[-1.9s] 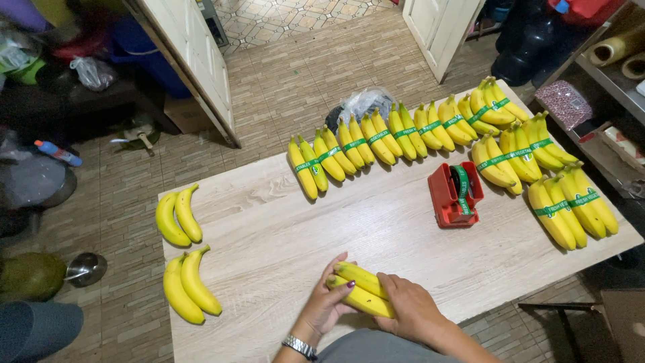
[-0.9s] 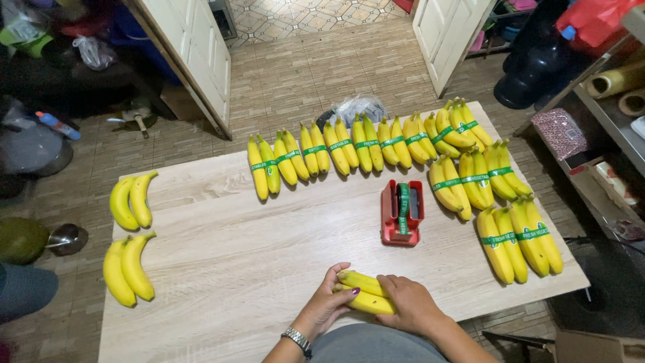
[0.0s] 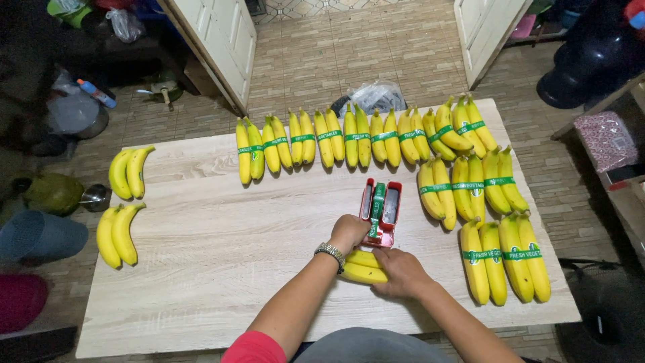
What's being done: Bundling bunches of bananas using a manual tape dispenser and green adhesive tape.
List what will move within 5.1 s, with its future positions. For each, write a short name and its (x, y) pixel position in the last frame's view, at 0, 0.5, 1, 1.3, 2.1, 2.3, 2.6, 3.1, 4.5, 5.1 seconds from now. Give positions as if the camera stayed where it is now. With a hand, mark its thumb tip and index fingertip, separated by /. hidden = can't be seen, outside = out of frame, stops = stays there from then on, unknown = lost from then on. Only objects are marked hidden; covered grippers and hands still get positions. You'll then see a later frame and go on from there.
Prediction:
left hand: (367, 226)/(368, 236) (378, 234)/(374, 233) (361, 320)/(357, 328) (365, 321)/(362, 329) (361, 321)/(359, 331) (354, 317)/(352, 323) (353, 288)/(353, 292) (354, 252)/(347, 258) (378, 249)/(378, 253) (374, 251)/(373, 256)
right hand: (374, 288)/(373, 255) (373, 289)/(373, 256) (372, 288)/(373, 255) (376, 286)/(378, 254) (375, 283)/(376, 246) (376, 284)/(375, 246) (376, 285)/(374, 248) (378, 291)/(374, 256) (376, 303)/(374, 266) (379, 303)/(373, 262)

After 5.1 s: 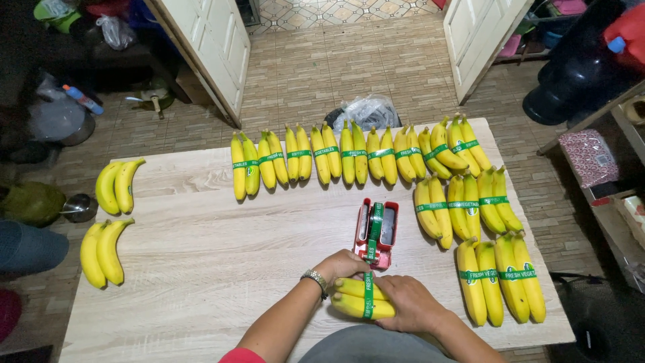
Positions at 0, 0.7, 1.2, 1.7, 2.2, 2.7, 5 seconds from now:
pair of yellow bananas: (364, 299) (360, 305) (354, 309) (334, 313) (280, 266) (211, 232) (213, 171)
left hand: (372, 269)/(371, 274) (366, 279)/(363, 283) (361, 282)/(375, 273) (331, 292)/(347, 285) (285, 288)/(292, 275) (218, 246)/(218, 235) (135, 189)/(94, 184)
right hand: (377, 324)/(371, 280) (377, 317)/(368, 281) (376, 306)/(365, 285) (344, 323)/(344, 286) (281, 288)/(301, 263) (301, 264)/(320, 254) (335, 268)/(349, 250)

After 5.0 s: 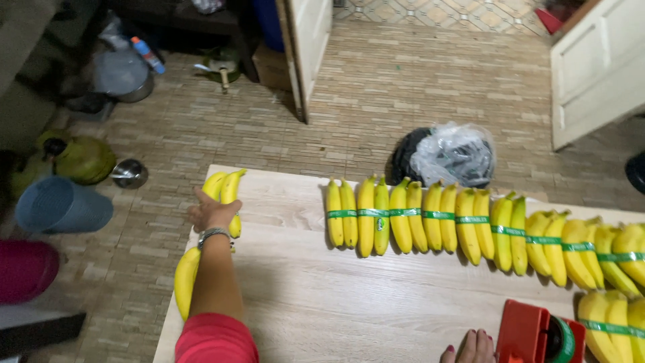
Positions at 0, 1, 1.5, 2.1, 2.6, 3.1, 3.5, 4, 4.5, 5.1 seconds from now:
pair of yellow bananas: (223, 200) (236, 190) (247, 196) outside outside stops
pair of yellow bananas: (186, 280) (186, 280) (186, 280) (186, 280) (196, 264) (200, 270) (241, 322) outside outside outside
left hand: (239, 205)/(194, 189) (254, 202)/(229, 179) (260, 207)/(221, 180) outside/(318, 342) (236, 279)/(181, 260) (212, 262)/(176, 254) (253, 303)/(243, 286) outside outside outside
right hand: (452, 348)/(474, 331) (443, 338)/(467, 320) (440, 341)/(465, 322) (447, 335)/(461, 332) (448, 336)/(466, 323) (443, 337)/(466, 319) (443, 333)/(464, 316) (447, 336)/(449, 320) outside outside

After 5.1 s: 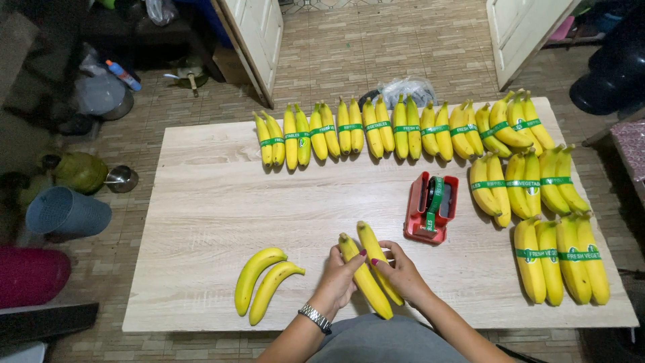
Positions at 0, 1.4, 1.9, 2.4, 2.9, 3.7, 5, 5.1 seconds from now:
pair of yellow bananas: (371, 270) (374, 264) (400, 265) (411, 259) (416, 258) (412, 250) (420, 247) (418, 249)
left hand: (365, 251)/(355, 244) (380, 255)/(368, 249) (352, 245)/(357, 230) (421, 217)/(422, 230) (433, 227)/(426, 227) (421, 312)/(415, 319) (401, 276)/(397, 285) (408, 268)/(403, 264)
right hand: (374, 260)/(374, 246) (383, 292)/(392, 257) (412, 293)/(415, 260) (422, 282)/(421, 245) (424, 281)/(423, 246) (427, 278)/(431, 239) (436, 277)/(443, 247) (435, 281)/(441, 246)

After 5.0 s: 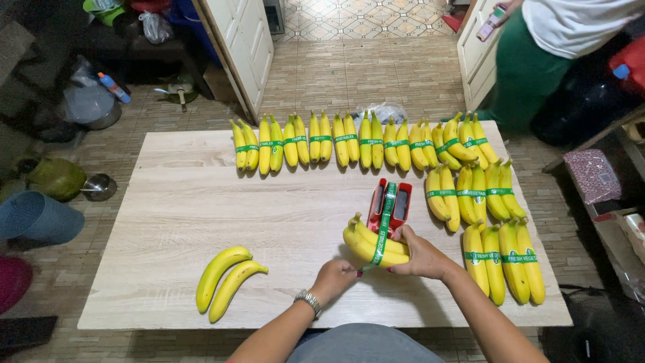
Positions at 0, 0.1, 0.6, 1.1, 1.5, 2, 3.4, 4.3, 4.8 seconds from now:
pair of yellow bananas: (377, 245) (376, 247) (377, 254) (375, 256) (375, 267) (374, 270) (314, 294) (285, 275) (251, 245)
left hand: (360, 273)/(355, 281) (367, 266)/(363, 263) (377, 247)/(376, 252) (370, 230)/(372, 243) (382, 249)/(381, 252) (388, 251)/(383, 251) (322, 269)/(324, 272) (265, 258)/(272, 264) (253, 252)/(246, 245)
right hand: (389, 271)/(396, 244) (389, 276)/(396, 244) (390, 281)/(400, 253) (391, 282)/(396, 253) (392, 294)/(395, 264) (391, 295)/(393, 266) (345, 307)/(333, 284) (310, 289)/(307, 267) (259, 275)/(277, 242)

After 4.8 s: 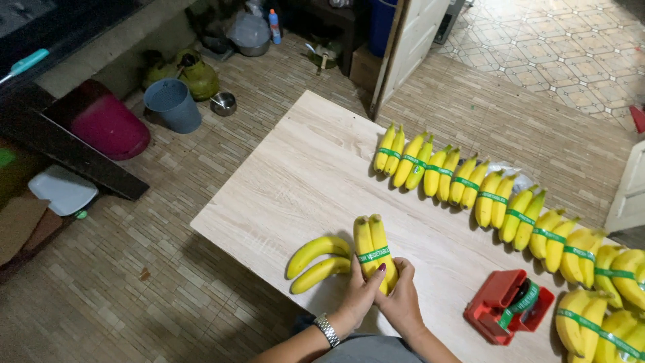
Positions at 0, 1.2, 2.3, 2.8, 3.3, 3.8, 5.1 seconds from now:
pair of yellow bananas: (319, 264) (319, 264) (322, 266) (329, 263) (361, 275) (412, 311) (444, 313)
pair of yellow bananas: (374, 253) (370, 142) stops
left hand: (383, 266)/(368, 249) (368, 150)/(369, 142) (332, 264)/(331, 218) (324, 276)/(337, 234) (375, 278)/(368, 240) (423, 284)/(420, 282) (461, 314)/(449, 297)
right hand: (367, 284)/(393, 262) (406, 310)/(415, 291) (402, 316)/(414, 292) (392, 302)/(404, 285) (360, 282)/(364, 267) (415, 330)/(426, 313) (426, 340)/(453, 305)

